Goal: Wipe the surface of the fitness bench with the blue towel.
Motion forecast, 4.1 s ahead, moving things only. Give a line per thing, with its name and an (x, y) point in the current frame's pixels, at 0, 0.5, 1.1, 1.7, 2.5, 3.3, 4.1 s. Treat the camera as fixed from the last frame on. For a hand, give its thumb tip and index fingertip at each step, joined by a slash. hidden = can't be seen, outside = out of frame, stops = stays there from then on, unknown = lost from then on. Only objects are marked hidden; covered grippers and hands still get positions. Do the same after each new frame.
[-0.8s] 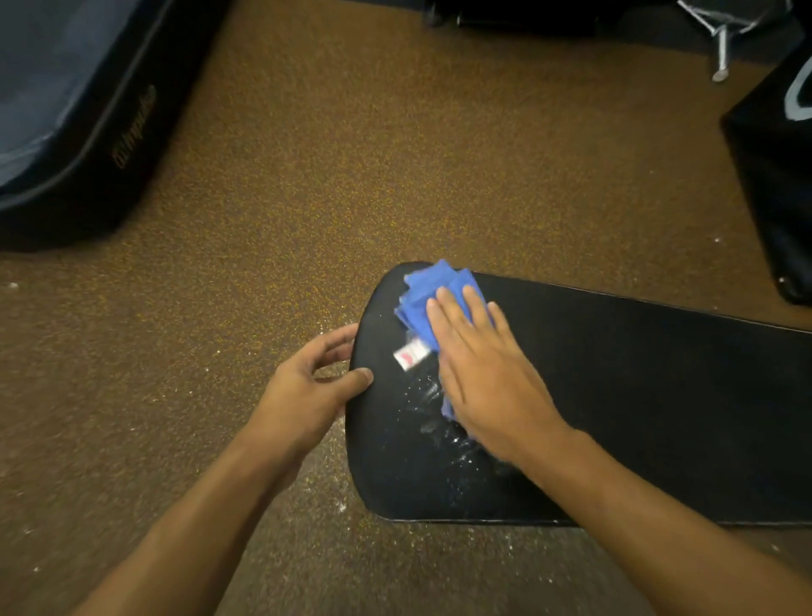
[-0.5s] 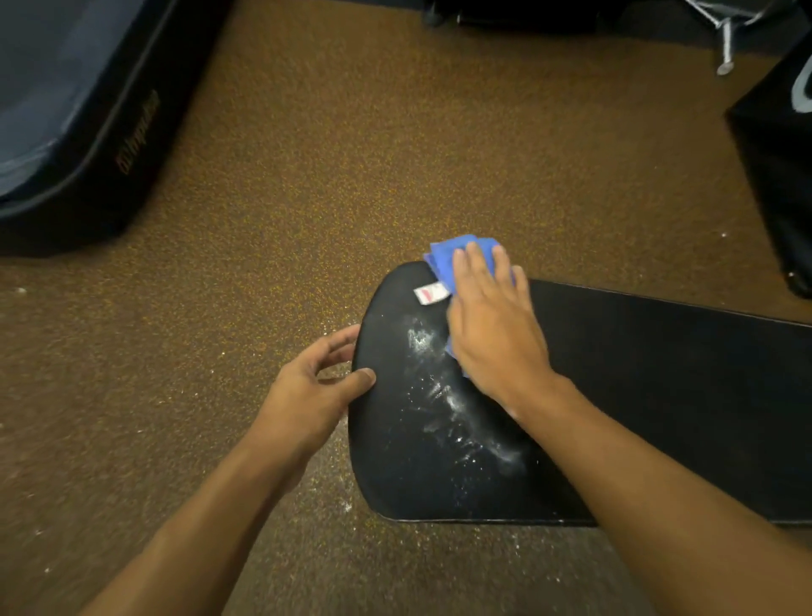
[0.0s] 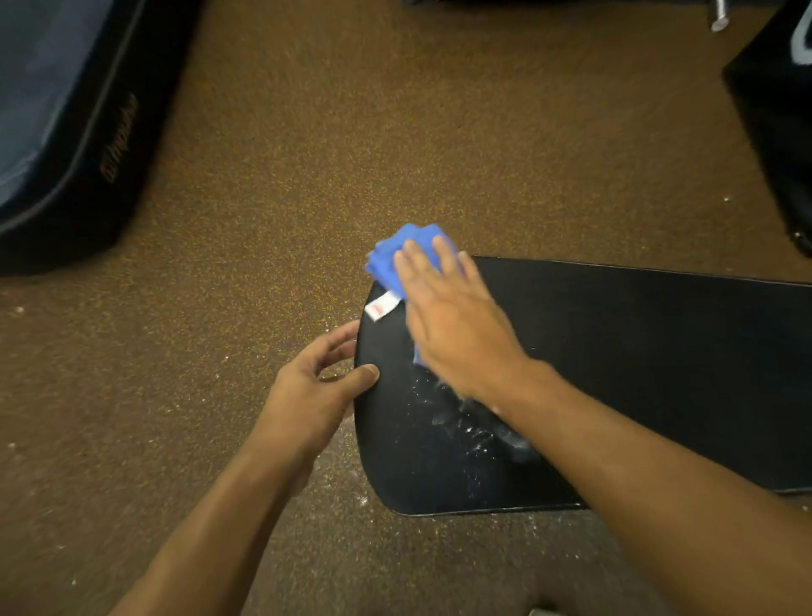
blue towel: (411, 267) (409, 301) (441, 318) (436, 265) (403, 350) (406, 424) (480, 431)
left hand: (376, 370)/(371, 322) (336, 331)/(370, 322) (333, 328)/(370, 320) (333, 333)/(369, 322) (297, 326)/(367, 339) (315, 312)/(369, 325) (327, 314)/(369, 323)
right hand: (417, 304)/(410, 259) (428, 353)/(413, 303) (463, 365)/(442, 315) (442, 297)/(439, 254) (431, 394)/(407, 344) (439, 487)/(408, 419) (517, 504)/(485, 431)

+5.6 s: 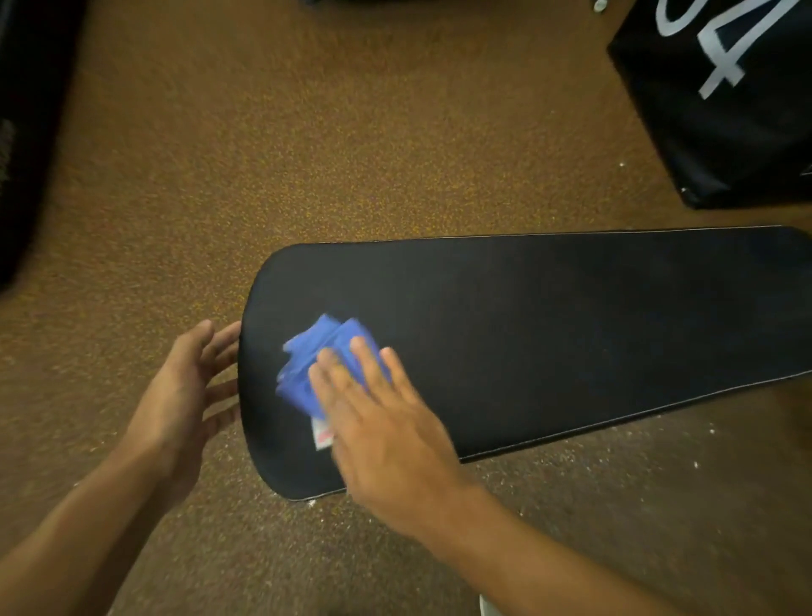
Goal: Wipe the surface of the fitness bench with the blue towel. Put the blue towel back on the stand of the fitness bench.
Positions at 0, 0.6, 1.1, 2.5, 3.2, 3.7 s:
blue towel: (327, 368) (399, 380) (414, 386) outside outside hidden
left hand: (207, 325)/(253, 324) (355, 363)/(347, 314) (362, 357)/(370, 347) outside outside unknown
right hand: (336, 426)/(324, 365) (439, 412)/(424, 397) (470, 359)/(464, 352) outside outside unknown

